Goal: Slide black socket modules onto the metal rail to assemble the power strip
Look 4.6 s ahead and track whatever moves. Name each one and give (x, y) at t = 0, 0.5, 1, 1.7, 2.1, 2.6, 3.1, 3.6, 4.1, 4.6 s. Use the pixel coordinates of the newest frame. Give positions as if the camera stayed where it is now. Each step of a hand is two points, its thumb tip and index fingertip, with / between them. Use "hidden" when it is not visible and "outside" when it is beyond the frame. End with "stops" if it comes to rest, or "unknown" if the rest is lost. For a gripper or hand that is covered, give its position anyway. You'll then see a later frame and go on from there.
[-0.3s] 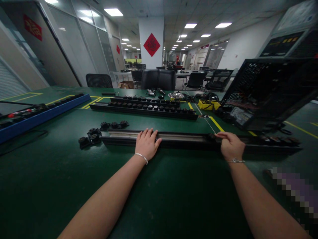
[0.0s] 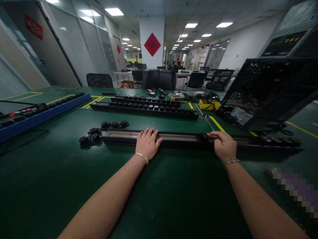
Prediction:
black socket module: (204, 137) (198, 136) (190, 136) (178, 136) (173, 135) (167, 135) (166, 134) (159, 134) (149, 133) (139, 132)
left hand: (161, 138)/(158, 131) (161, 139)/(158, 131) (162, 140)/(160, 130) (169, 150)/(169, 139) (172, 153)/(175, 139) (172, 151)/(173, 137) (170, 149)/(172, 137) (163, 147)/(164, 136) (153, 146)/(154, 136) (143, 146)/(144, 135)
right hand: (217, 140)/(209, 135) (211, 140)/(202, 135) (202, 142)/(193, 137) (194, 146)/(181, 136) (190, 147)/(177, 136) (185, 149)/(172, 135) (185, 148)/(177, 136) (184, 149)/(177, 139) (179, 147)/(178, 140) (178, 145)/(178, 141)

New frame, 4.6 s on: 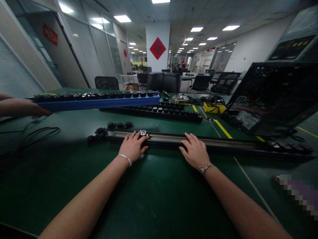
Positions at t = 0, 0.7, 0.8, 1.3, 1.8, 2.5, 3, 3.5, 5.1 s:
black socket module: (143, 133) (133, 134) (131, 133) (123, 133) (117, 134) (108, 133) (102, 131) hidden hidden
left hand: (147, 146)/(148, 136) (136, 145)/(136, 136) (135, 145)/(135, 136) (128, 142)/(126, 135) (122, 140)/(119, 134) (111, 135)/(110, 133) (108, 135)/(107, 133) (138, 138)/(137, 129) (151, 139)/(150, 132)

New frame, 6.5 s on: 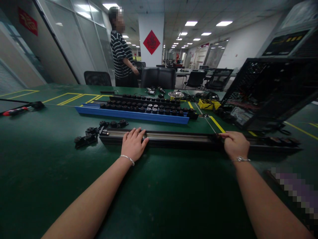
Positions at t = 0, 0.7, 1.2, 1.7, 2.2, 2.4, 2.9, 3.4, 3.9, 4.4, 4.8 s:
black socket module: (217, 137) (201, 137) (192, 136) (183, 136) (179, 135) (177, 136) (172, 135) (170, 135) (165, 134) (157, 134) (150, 133)
right hand: (227, 138)/(220, 136) (213, 138)/(204, 134) (203, 139)/(194, 134) (196, 142)/(186, 134) (191, 144)/(181, 134) (190, 145)/(181, 133) (186, 148)/(177, 134) (186, 149)/(179, 134) (187, 147)/(182, 134) stops

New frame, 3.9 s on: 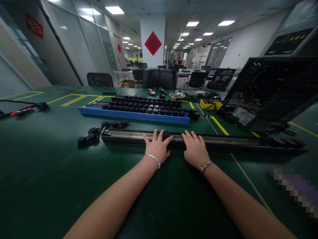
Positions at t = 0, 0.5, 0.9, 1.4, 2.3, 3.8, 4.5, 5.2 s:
black socket module: (166, 134) (157, 134) (151, 134) (140, 132) (121, 132) (99, 132) (95, 128) hidden
left hand: (170, 152)/(173, 137) (161, 151)/(164, 136) (153, 150)/(157, 135) (142, 149)/(146, 134) (125, 147)/(128, 133) (108, 141)/(104, 132) (105, 137)/(99, 128) (141, 135)/(140, 127)
right hand: (188, 148)/(183, 134) (188, 148)/(182, 134) (188, 148)/(183, 135) (182, 147)/(182, 137) (181, 146)/(182, 137) (181, 146)/(182, 137) (182, 146)/(181, 141) (198, 136)/(197, 130)

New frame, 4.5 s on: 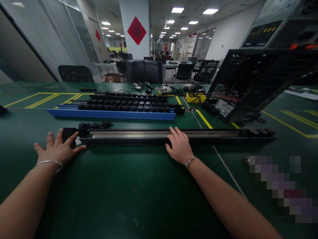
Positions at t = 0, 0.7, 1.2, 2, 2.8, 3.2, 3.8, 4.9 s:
black socket module: hidden hidden hidden (241, 132) (235, 132) (225, 133) (213, 133) (202, 132)
left hand: (84, 141)/(76, 132) (124, 136)/(123, 128) (132, 139)/(130, 129) stops
right hand: (167, 144)/(167, 138) (182, 132)/(182, 126) (233, 132)/(249, 128) (232, 132)/(245, 127) (233, 133)/(234, 127) (233, 134)/(229, 127) (223, 133)/(216, 128) (210, 132)/(202, 128)

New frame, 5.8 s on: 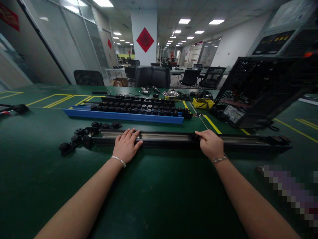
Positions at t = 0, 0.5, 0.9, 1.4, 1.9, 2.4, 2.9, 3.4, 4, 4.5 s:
black socket module: (195, 137) (186, 137) (183, 136) (179, 136) (176, 135) (171, 137) (170, 137) (168, 135) (167, 136) (162, 135)
right hand: (203, 137)/(194, 133) (194, 139)/(186, 132) (192, 141)/(183, 132) (187, 143)/(180, 132) (185, 145)/(178, 130) (181, 148)/(174, 132) (181, 148)/(173, 133) (179, 149)/(171, 134) (177, 148)/(173, 133) (173, 148)/(172, 134)

